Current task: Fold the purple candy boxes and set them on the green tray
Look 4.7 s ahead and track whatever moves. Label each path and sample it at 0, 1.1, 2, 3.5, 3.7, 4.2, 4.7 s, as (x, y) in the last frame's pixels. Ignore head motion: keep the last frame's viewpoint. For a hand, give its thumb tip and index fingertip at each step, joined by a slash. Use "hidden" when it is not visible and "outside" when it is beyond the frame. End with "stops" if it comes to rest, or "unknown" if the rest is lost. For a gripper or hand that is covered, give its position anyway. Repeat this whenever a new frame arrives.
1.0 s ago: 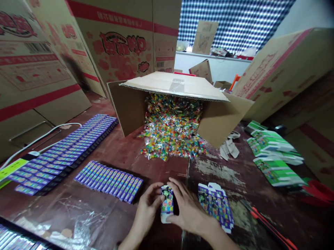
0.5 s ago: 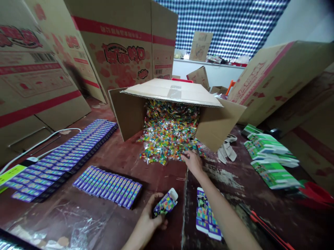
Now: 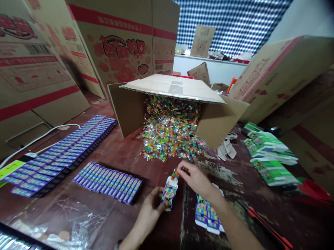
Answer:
purple candy box: (169, 192) (169, 202) (165, 202) (146, 193) (139, 191) stops
purple candy box: (201, 210) (201, 210) (201, 210) (201, 210) (201, 210) (201, 210) (202, 202)
left hand: (168, 201)/(167, 193) (168, 198)/(163, 189) (164, 199)/(164, 189) (129, 204)/(127, 198) (137, 200)/(133, 193) (152, 200)/(147, 187) (192, 229)/(199, 218)
right hand: (180, 170)/(179, 173) (172, 188)/(173, 184) (164, 227)/(163, 186) (143, 212)/(149, 185) (142, 205)/(146, 183) (212, 183)/(215, 175) (200, 199)/(205, 184)

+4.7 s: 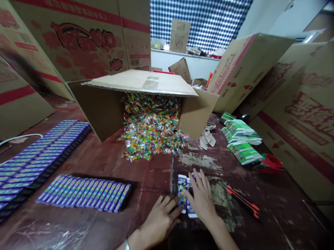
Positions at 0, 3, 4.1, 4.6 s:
purple candy box: (183, 192) outside (150, 204) (162, 206)
left hand: (179, 219)/(184, 207) (142, 224)/(143, 204) (153, 198)/(154, 187) (157, 197)/(151, 195)

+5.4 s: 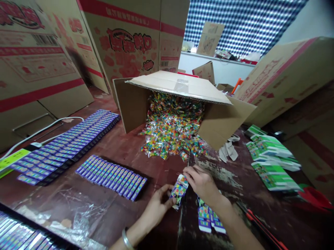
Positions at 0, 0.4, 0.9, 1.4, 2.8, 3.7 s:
purple candy box: (178, 192) (178, 191) (176, 193) (177, 199) (170, 199) hidden
left hand: (179, 200)/(178, 193) (178, 200)/(176, 195) (176, 203)/(175, 193) (177, 208)/(176, 192) (170, 198)/(170, 187) (155, 196)/(151, 174)
right hand: (186, 174)/(183, 174) (180, 175)/(178, 175) (181, 180)/(178, 183) (180, 193)/(180, 191) (173, 215)/(172, 186) (170, 193)/(169, 177)

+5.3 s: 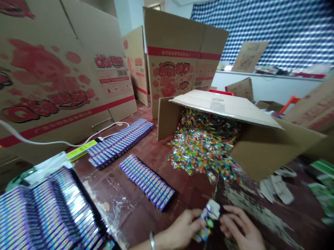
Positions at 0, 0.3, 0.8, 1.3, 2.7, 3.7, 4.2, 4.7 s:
purple candy box: (207, 222) (211, 220) (207, 222) (203, 217) (202, 225) (205, 234) (201, 207) (205, 209)
small clear candy packet: hidden hidden hidden hidden hidden (215, 177) (216, 181) (208, 198)
left hand: (208, 225)/(212, 227) (206, 215)/(208, 217) (208, 221)/(212, 213) (201, 213)/(202, 213) (199, 217)/(197, 206) (203, 219)/(195, 214) (199, 218)/(197, 215) (202, 219)/(202, 209)
right hand: (219, 217)/(219, 208) (212, 214)/(208, 215) (213, 214)/(214, 198) (210, 213)/(209, 201) (206, 210)/(208, 213) (219, 184)/(218, 179) (227, 181)/(225, 182) (217, 198)/(213, 196)

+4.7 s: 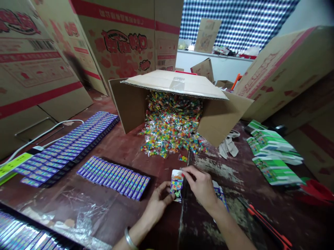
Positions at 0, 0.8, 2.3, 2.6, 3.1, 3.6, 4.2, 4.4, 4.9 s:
purple candy box: (177, 186) (177, 195) (166, 196) (149, 191) stops
purple candy box: (219, 194) (219, 194) (219, 194) (219, 194) (216, 199) (202, 194) (176, 192) (173, 195) (173, 200)
purple candy box: hidden hidden hidden hidden hidden (207, 190) (204, 196) stops
left hand: (176, 195)/(176, 187) (178, 198)/(175, 185) (164, 190)/(162, 178) (133, 180)/(136, 176) (165, 202)/(170, 201) (174, 210)/(179, 210) (179, 201)/(175, 180) (179, 203)/(179, 182) (176, 201)/(182, 200)
right hand: (186, 173)/(183, 172) (180, 185)/(179, 186) (168, 208)/(165, 181) (148, 205)/(156, 179) (210, 188)/(215, 187) (200, 187)/(203, 188) (181, 190)/(182, 196) (180, 192)/(178, 187) (183, 201)/(182, 195)

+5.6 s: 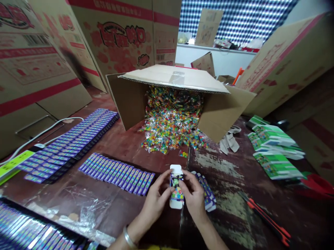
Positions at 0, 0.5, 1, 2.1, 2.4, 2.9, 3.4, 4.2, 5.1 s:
purple candy box: (177, 187) (175, 193) (175, 194) (174, 186) (176, 184) (174, 182) (177, 190) (176, 192) (154, 183)
small clear candy packet: (184, 154) (184, 154) (184, 154) (183, 154) (187, 155) (177, 169) hidden hidden hidden
left hand: (173, 189)/(172, 172) (173, 191)/(170, 178) (172, 193)/(171, 176) (172, 198)/(174, 185) (174, 194)/(176, 185) (173, 189)/(170, 173) (177, 193)/(173, 180) (173, 195)/(172, 177) (153, 186)/(152, 169)
right hand: (181, 182)/(182, 174) (181, 179)/(181, 179) (178, 178)/(182, 181) (184, 155)/(182, 153) (189, 153)/(190, 152) (182, 172)/(178, 171) (180, 179)/(179, 180) (178, 176)/(181, 182) (153, 199)/(159, 175)

